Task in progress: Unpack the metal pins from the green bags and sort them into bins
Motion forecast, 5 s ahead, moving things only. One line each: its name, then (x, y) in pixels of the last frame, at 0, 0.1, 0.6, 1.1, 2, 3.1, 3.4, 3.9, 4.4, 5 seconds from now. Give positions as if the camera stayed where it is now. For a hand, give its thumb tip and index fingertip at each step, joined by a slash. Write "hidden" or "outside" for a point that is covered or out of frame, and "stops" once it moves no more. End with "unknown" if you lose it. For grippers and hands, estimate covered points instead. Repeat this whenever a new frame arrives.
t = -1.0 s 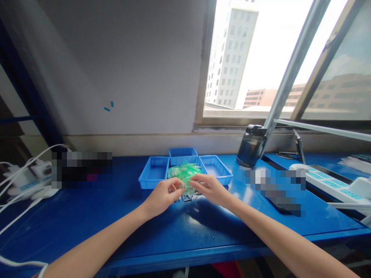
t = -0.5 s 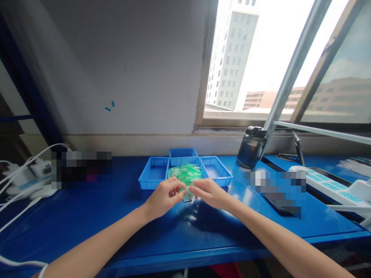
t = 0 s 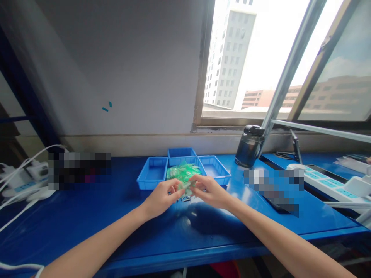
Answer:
small green plastic bag: (186, 189) (186, 189) (185, 191) (185, 191) (186, 186) (184, 183) (189, 163) (184, 156) hidden hidden
small green plastic bag: hidden hidden hidden hidden hidden hidden hidden hidden (184, 160) (185, 177)
left hand: (186, 190)/(184, 193) (186, 191)/(182, 197) (185, 189)/(181, 198) (184, 186)/(181, 196) (184, 187)/(183, 183) (181, 183)/(176, 172) (182, 188)/(182, 181) (183, 196)/(186, 194) (183, 190)/(185, 194) (183, 185)/(180, 183)
right hand: (191, 191)/(187, 189) (191, 191)/(188, 188) (192, 192)/(189, 182) (192, 190)/(186, 183) (189, 188)/(187, 188) (194, 188)/(188, 188) (196, 170)/(191, 171) (181, 157)/(186, 158) (190, 161)/(190, 162) (190, 180)/(192, 179)

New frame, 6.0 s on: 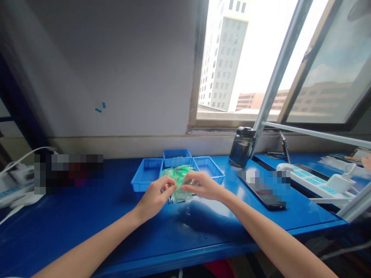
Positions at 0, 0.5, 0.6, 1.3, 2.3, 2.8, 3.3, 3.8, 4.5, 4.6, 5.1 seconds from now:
small green plastic bag: (179, 189) (181, 182) (180, 181) (178, 189) (179, 184) (181, 182) (180, 186) (180, 180) (180, 181) (179, 185) (178, 181)
left hand: (177, 186)/(177, 190) (178, 186)/(176, 187) (178, 185)/(176, 188) (179, 188)/(180, 188) (176, 182)/(175, 188) (179, 187)/(178, 184) (178, 188)/(183, 185) (177, 185)/(177, 189) (177, 186)/(177, 185) (178, 187)/(181, 186) (175, 183)/(175, 187)
right hand: (183, 189)/(185, 190) (184, 180)/(189, 185) (185, 179)/(189, 185) (179, 187)/(184, 190) (182, 185)/(187, 184) (184, 181)/(187, 185) (181, 187)/(183, 187) (187, 183)/(183, 181) (182, 183)/(185, 182) (181, 185)/(182, 185) (183, 182)/(180, 179)

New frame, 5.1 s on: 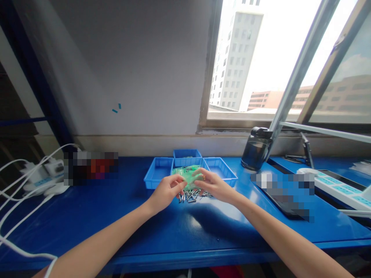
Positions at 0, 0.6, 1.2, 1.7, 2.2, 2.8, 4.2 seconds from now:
small green plastic bag: (190, 181) (188, 179) (191, 151) (188, 157) hidden hidden hidden
small green plastic bag: hidden hidden hidden (193, 168) (193, 181) (189, 182) (188, 186)
left hand: (187, 183)/(186, 186) (183, 181)/(183, 179) (185, 191)/(188, 191) (184, 191)/(186, 193) (188, 185)/(187, 191) (186, 183)/(186, 187) (188, 193)/(185, 192)
right hand: (194, 181)/(191, 178) (198, 180)/(189, 179) (197, 155)/(193, 154) (198, 165)/(198, 168) (196, 174)/(197, 175) (193, 183)/(195, 178) (193, 190)/(192, 190)

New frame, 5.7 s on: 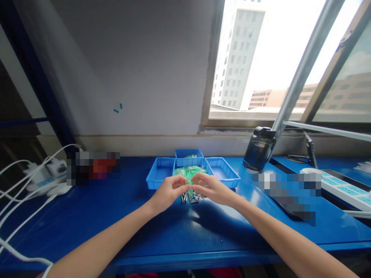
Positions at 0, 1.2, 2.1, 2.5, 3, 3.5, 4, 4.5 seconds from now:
small green plastic bag: (189, 185) (189, 179) (191, 157) stops
left hand: (190, 186)/(190, 188) (185, 178)/(184, 177) (114, 161)/(115, 151) (111, 163)/(115, 154) (116, 162)/(116, 155) (121, 143)/(117, 142) (190, 194)/(189, 195) (191, 193)/(187, 200)
right hand: (192, 187)/(194, 187) (199, 179)/(193, 177) (194, 157)/(193, 155) (200, 169)/(196, 165) (198, 177)/(193, 174) (195, 189)/(191, 183) (196, 184)/(196, 185) (202, 174)/(201, 175)

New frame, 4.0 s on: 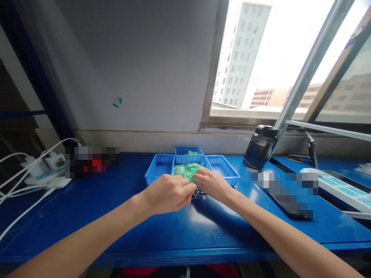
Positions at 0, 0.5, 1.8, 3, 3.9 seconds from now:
small green plastic bag: (194, 177) (197, 172) (193, 184) stops
left hand: (189, 191)/(188, 193) (191, 190)/(186, 197) (190, 186)/(190, 186) (191, 185)/(183, 195) (194, 191)/(193, 187)
right hand: (195, 181)/(195, 183) (202, 171)/(200, 172) (197, 185)/(198, 183) (199, 183)/(205, 190) (195, 183)/(200, 185)

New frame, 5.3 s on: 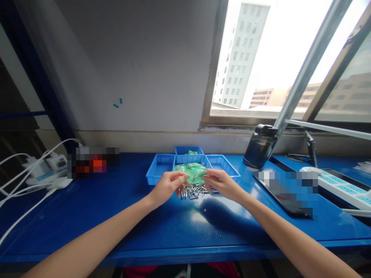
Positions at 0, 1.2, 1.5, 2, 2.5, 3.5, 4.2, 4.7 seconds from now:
small green plastic bag: (195, 178) (193, 177) (194, 176) (193, 176) (193, 149) (192, 153) stops
small green plastic bag: hidden hidden hidden hidden hidden (195, 171) (192, 177) (192, 182)
left hand: (189, 176)/(191, 179) (189, 177)/(186, 173) (188, 175)/(188, 176) (187, 179)/(188, 175) (187, 192)/(189, 195) (191, 190)/(188, 191) (191, 183)/(188, 184) (192, 187)/(189, 189)
right hand: (202, 179)/(202, 184) (199, 180)/(199, 176) (201, 177)/(200, 179) (207, 179)/(198, 179) (202, 154)/(195, 151) (201, 167)/(198, 168) (200, 177)/(201, 180) (197, 185)/(201, 186)

